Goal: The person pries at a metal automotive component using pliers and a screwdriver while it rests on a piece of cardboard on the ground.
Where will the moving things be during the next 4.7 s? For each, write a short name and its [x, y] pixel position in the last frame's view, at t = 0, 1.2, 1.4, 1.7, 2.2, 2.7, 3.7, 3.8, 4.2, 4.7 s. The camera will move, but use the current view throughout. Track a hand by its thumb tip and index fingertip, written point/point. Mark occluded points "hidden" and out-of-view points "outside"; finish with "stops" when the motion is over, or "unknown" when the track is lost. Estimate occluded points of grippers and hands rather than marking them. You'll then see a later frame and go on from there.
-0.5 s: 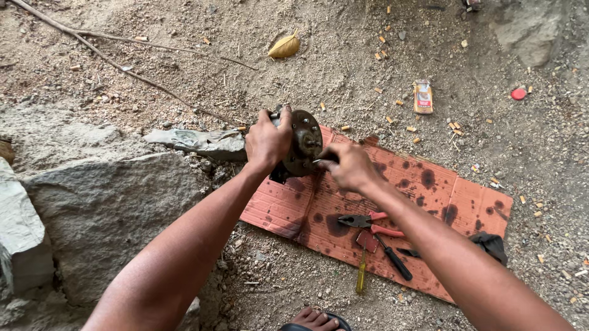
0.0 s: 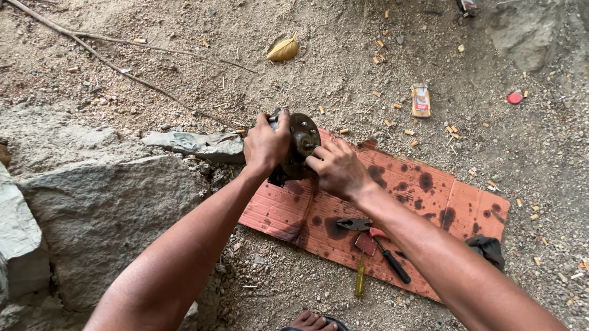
thin silver metal wrench: hidden [295, 201] [294, 201] [294, 195] [301, 182] [308, 170] [307, 170] [313, 164] [337, 140] [333, 139]
right hand: [319, 161]/[313, 163] [309, 167]/[307, 172] [309, 167]/[306, 172] [314, 164]/[308, 168] [315, 169]/[306, 163] [322, 167]/[304, 166] [328, 164]/[313, 166] [325, 158]/[313, 162] [318, 165]/[316, 166] [320, 157]/[312, 163]

